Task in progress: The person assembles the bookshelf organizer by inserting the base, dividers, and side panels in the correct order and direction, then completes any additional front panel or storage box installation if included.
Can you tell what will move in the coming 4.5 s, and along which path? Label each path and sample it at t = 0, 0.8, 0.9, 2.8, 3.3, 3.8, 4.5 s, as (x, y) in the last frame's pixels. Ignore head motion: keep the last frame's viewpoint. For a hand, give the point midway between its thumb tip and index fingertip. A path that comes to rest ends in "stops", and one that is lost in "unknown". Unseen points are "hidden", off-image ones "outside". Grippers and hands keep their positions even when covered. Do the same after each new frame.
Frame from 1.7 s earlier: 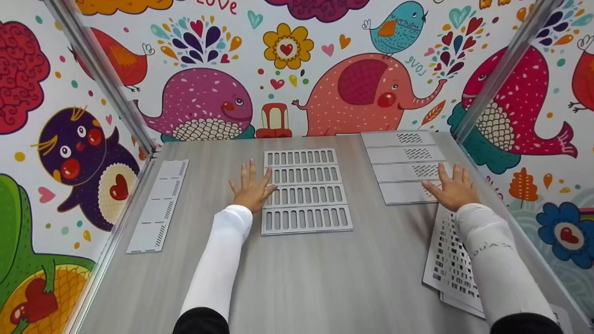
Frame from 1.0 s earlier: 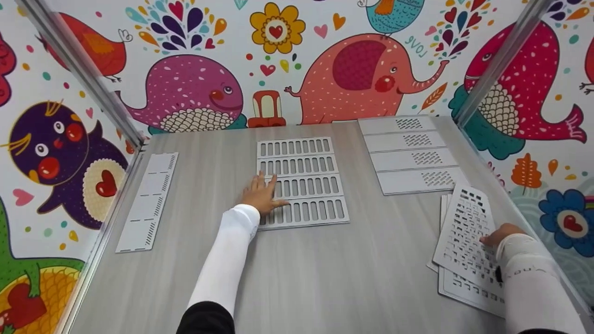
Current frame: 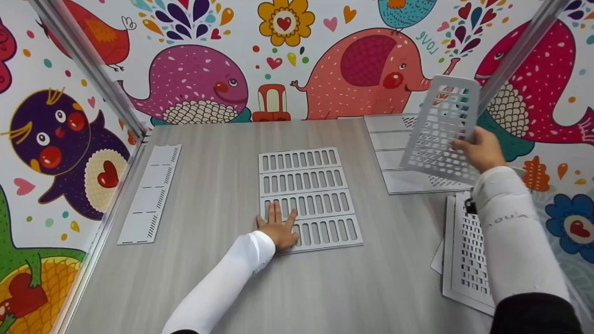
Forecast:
gray slotted base plate: (308, 198) (310, 210) stops
gray L-shaped perforated divider: (443, 137) (386, 127) (382, 129) (350, 133) (344, 131) (338, 130) (330, 131)
left hand: (296, 224) (305, 213) (303, 214) (304, 221) stops
right hand: (453, 141) (398, 130) (393, 132) (370, 136) unknown

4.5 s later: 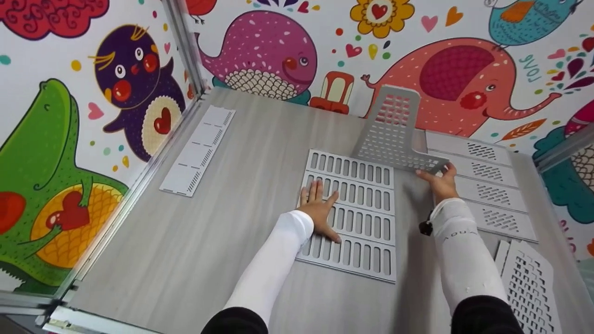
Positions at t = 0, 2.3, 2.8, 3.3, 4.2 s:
gray L-shaped perforated divider: (392, 136) (347, 84) stops
gray L-shaped perforated divider: (527, 292) (527, 292) (518, 234) (509, 178) (443, 169)

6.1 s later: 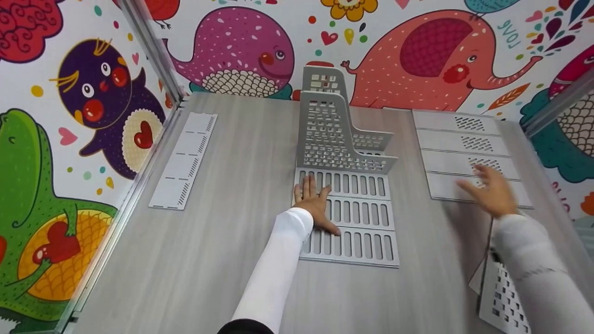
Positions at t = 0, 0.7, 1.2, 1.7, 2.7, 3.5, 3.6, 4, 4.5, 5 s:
gray L-shaped perforated divider: (502, 295) (505, 225) (508, 171) (434, 166) (431, 170) (439, 170) (439, 170) (431, 165) (429, 162) (437, 163)
left hand: (335, 211) (336, 209) (330, 196) (303, 198) unknown

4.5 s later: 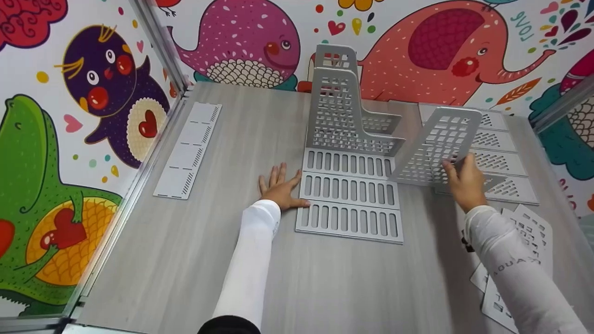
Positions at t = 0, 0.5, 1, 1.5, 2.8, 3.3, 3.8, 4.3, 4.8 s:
gray L-shaped perforated divider: (437, 153) (438, 154) (427, 151) (416, 148) (384, 148) (378, 147) (370, 144) (363, 141) (365, 141)
right hand: (451, 162) (454, 162) (440, 168) (422, 173) (426, 183) (419, 188) (414, 189) (407, 187) (406, 188)

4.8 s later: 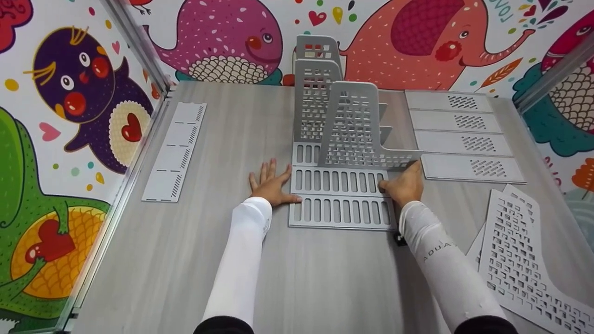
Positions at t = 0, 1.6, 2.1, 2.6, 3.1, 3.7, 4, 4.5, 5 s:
gray L-shaped perforated divider: (353, 132) (322, 135) stops
gray L-shaped perforated divider: (516, 252) (516, 252) (523, 258) (528, 211) (453, 168) (444, 171) (444, 172) (431, 173) (366, 168)
right hand: (397, 176) (470, 192) (526, 258) (538, 201) (460, 167) (450, 173) (448, 174) (438, 189) (385, 186)

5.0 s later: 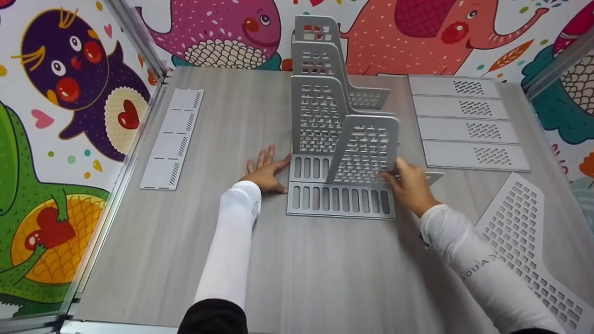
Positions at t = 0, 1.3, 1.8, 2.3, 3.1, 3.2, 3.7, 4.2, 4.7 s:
gray L-shaped perforated divider: (365, 156) (321, 152) stops
gray L-shaped perforated divider: (515, 243) (515, 243) (521, 248) (493, 233) (466, 203) (469, 203) (478, 201) (477, 211) (480, 202)
right hand: (385, 174) (498, 182) (524, 243) (505, 229) (457, 201) (457, 202) (461, 204) stops

